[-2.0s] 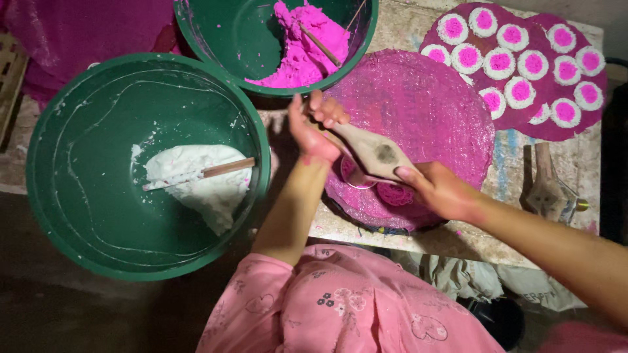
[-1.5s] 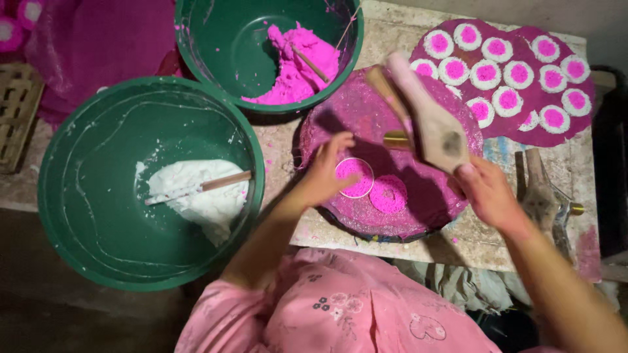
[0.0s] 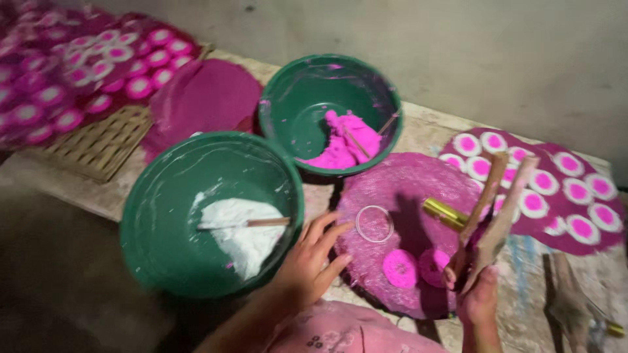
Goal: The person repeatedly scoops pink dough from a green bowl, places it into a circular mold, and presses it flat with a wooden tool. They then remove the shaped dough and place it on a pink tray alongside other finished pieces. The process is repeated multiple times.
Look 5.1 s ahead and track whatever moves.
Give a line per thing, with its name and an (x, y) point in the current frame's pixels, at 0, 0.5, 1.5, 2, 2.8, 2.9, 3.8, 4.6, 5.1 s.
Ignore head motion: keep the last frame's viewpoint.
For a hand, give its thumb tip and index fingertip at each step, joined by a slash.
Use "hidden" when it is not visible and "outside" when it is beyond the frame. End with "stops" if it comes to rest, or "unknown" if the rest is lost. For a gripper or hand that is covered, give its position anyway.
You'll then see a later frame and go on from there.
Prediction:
wooden dough press with brass nozzle: (483, 226) (416, 195) (311, 194) (292, 158) (269, 114) (268, 113) (266, 101) (271, 108) (291, 113)
wooden dough spatula: (356, 144) (356, 144) (356, 144) (356, 144) (356, 144) (349, 132) (350, 135) (325, 122) (315, 134)
left hand: (346, 260)/(349, 222) (340, 335)/(353, 294) (281, 186)/(295, 153) (279, 197)/(294, 191) (274, 129)/(280, 136) (269, 128)/(276, 132) (273, 121)/(277, 114) (276, 130)/(279, 125) (294, 122)/(299, 107)
right hand: (498, 269)/(461, 246) (435, 237)/(404, 236) (371, 180)/(360, 167) (342, 163)/(342, 154) (324, 100)/(333, 80) (329, 115)/(337, 109) (349, 130)/(341, 121) (324, 104)/(313, 92) (307, 118)/(304, 110)

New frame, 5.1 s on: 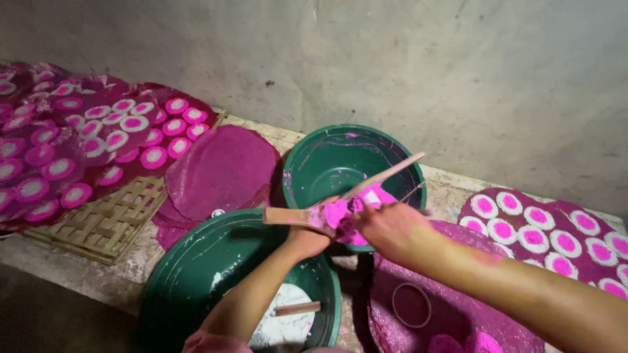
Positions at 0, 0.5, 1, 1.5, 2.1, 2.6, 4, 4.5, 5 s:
wooden dough press with brass nozzle: (339, 208) (334, 204) (314, 198) (306, 184) (317, 172) (363, 199) outside outside outside
thin white ring mold: (411, 305) (411, 305) (411, 305) (411, 305) (411, 305) (411, 305) (411, 305) (411, 305) outside
wooden dough spatula: (351, 218) (337, 214) (348, 200) (334, 178) (341, 198) hidden (382, 199) stops
round tray covered with pink mesh: (453, 299) (453, 299) (453, 299) (453, 299) (453, 299) (453, 299) (472, 327) (459, 319) (447, 311)
left hand: (344, 218)/(346, 201) (332, 217)/(333, 194) (324, 203)/(318, 171) (322, 189)/(309, 169) (320, 175)/(295, 148) (349, 230)/(364, 227) (441, 295)/(433, 268) outside/(411, 326) outside
right hand: (372, 227)/(364, 215) (360, 226)/(357, 222) (385, 209)/(366, 197) (377, 207)/(363, 186) (358, 221)/(354, 204) (405, 184)/(406, 150) outside outside outside

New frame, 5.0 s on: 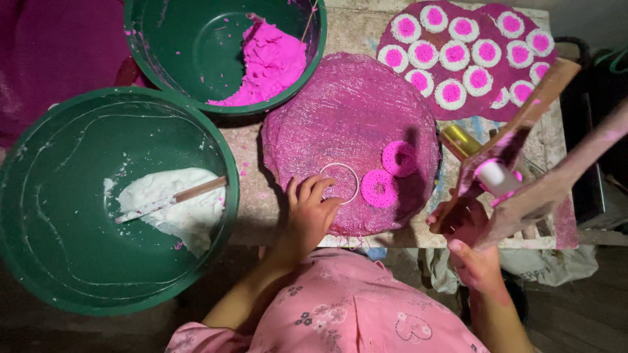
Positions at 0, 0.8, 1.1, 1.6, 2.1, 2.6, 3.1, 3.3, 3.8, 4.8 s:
wooden dough press with brass nozzle: (498, 179) (385, 174) (362, 163) (367, 160) (347, 162) (456, 164) (485, 190) (478, 191) (449, 181) (439, 161)
thin white ring mold: (339, 183) (329, 184) (329, 184) (329, 184) (329, 184) (338, 182) (319, 157) (306, 151) (316, 170) (326, 189)
round tray covered with pink mesh: (350, 144) (350, 144) (350, 144) (350, 144) (350, 144) (350, 144) (350, 144) (354, 145) (347, 147) (363, 160)
left hand: (339, 210)/(340, 203) (297, 134)/(306, 114) (273, 119)/(284, 111) (287, 114)/(301, 113) (269, 108)/(282, 113) (343, 195)/(327, 140) (327, 184)/(297, 131) (285, 159)/(260, 124) (311, 196)/(315, 188) (295, 173)/(302, 163)
right hand: (452, 246)/(453, 195) (431, 182)/(404, 206) (395, 173)/(395, 211) (392, 176)/(407, 205) (374, 181)/(385, 211) (494, 196)/(459, 195) (515, 236)/(455, 224) (516, 239)/(453, 223) (481, 223)/(432, 222) (476, 203)/(430, 200)

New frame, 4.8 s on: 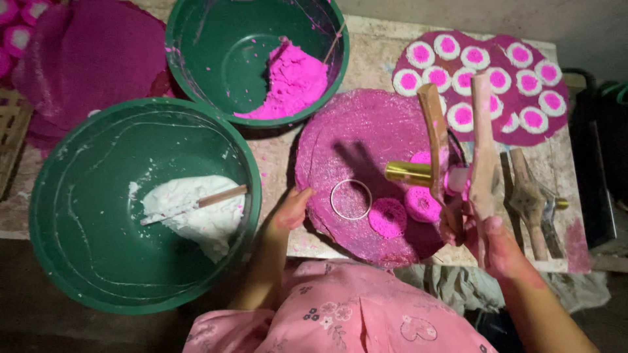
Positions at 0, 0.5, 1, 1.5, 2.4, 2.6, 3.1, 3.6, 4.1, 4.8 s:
wooden dough press with brass nozzle: (461, 179) (384, 205) (357, 184) (361, 171) (392, 177) (402, 163) (472, 177) (417, 184) (289, 249) (203, 86)
thin white ring mold: (350, 199) (350, 199) (350, 199) (350, 199) (350, 199) (355, 200) (355, 196) (348, 164) (342, 139) (342, 139)
left hand: (314, 187)/(320, 177) (292, 147)/(339, 128) (267, 139)/(291, 150) (280, 126)/(297, 139) (336, 158)/(365, 175) (340, 170)/(340, 159) (358, 219)/(351, 161) (372, 210)/(385, 147) (249, 279)/(283, 224) (197, 113)/(217, 116)
right hand: (500, 220)/(451, 217) (419, 215)/(407, 240) (382, 199)/(388, 214) (379, 188)/(385, 184) (417, 195)/(411, 190) (421, 186)/(415, 185) (485, 212)/(447, 202) (427, 233)/(422, 215) (323, 246)/(326, 217) outside

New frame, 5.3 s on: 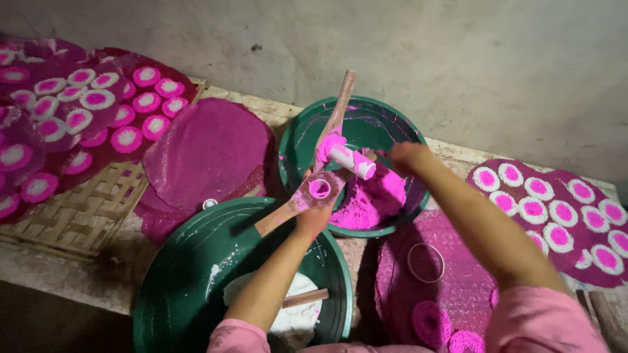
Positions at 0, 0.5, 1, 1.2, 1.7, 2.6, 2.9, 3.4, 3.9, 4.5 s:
wooden dough press with brass nozzle: (324, 176) (330, 184) (324, 181) (340, 191) (352, 207) (347, 199) (338, 190) (351, 190) (333, 164) (316, 150)
wooden dough spatula: (376, 154) (382, 207) (386, 229) (399, 212) (362, 218) (363, 198) (359, 201) (352, 197) (352, 194) (358, 193)
left hand: (344, 181)/(336, 170) (345, 188)/(338, 179) (343, 182)/(333, 164) (349, 195)/(339, 168) (353, 224)/(354, 204) (353, 210)/(355, 177) (351, 193)/(348, 170) (361, 197)/(361, 166) (341, 168)/(332, 144) (333, 156)/(314, 130)
right hand: (387, 171)/(376, 165) (395, 219)/(389, 212) (408, 249)/(389, 235) (441, 237)/(421, 224) (401, 241)/(380, 214) (418, 225)/(395, 200) (415, 228)/(401, 209) (378, 214)/(373, 203) (370, 222)/(366, 197) (388, 221)/(380, 203)

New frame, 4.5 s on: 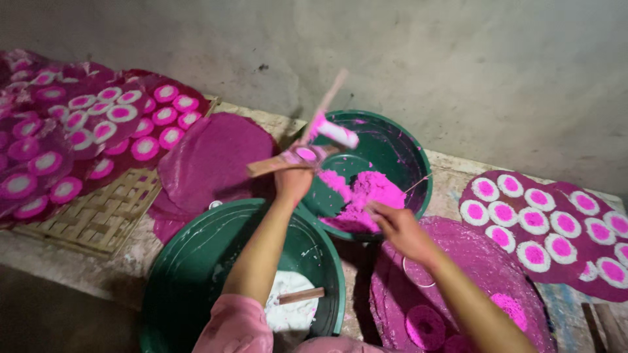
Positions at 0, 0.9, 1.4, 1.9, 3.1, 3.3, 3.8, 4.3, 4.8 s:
wooden dough press with brass nozzle: (307, 150) (364, 338) (460, 324) outside outside outside (444, 325) (459, 319) (449, 327)
round tray covered with pink mesh: (459, 294) (459, 294) (459, 294) (473, 325) (467, 328) stops
left hand: (322, 156)/(305, 132) (338, 301)/(357, 300) (423, 329)/(421, 291) (420, 298)/(410, 279) (392, 302)/(435, 286) (406, 310)/(433, 291) (360, 269)/(369, 272) (380, 261)/(390, 263) (371, 270)/(385, 271)
right hand: (373, 216)/(366, 200) outside outside outside outside outside (482, 347)/outside (490, 343)/(480, 340) (481, 347)/outside

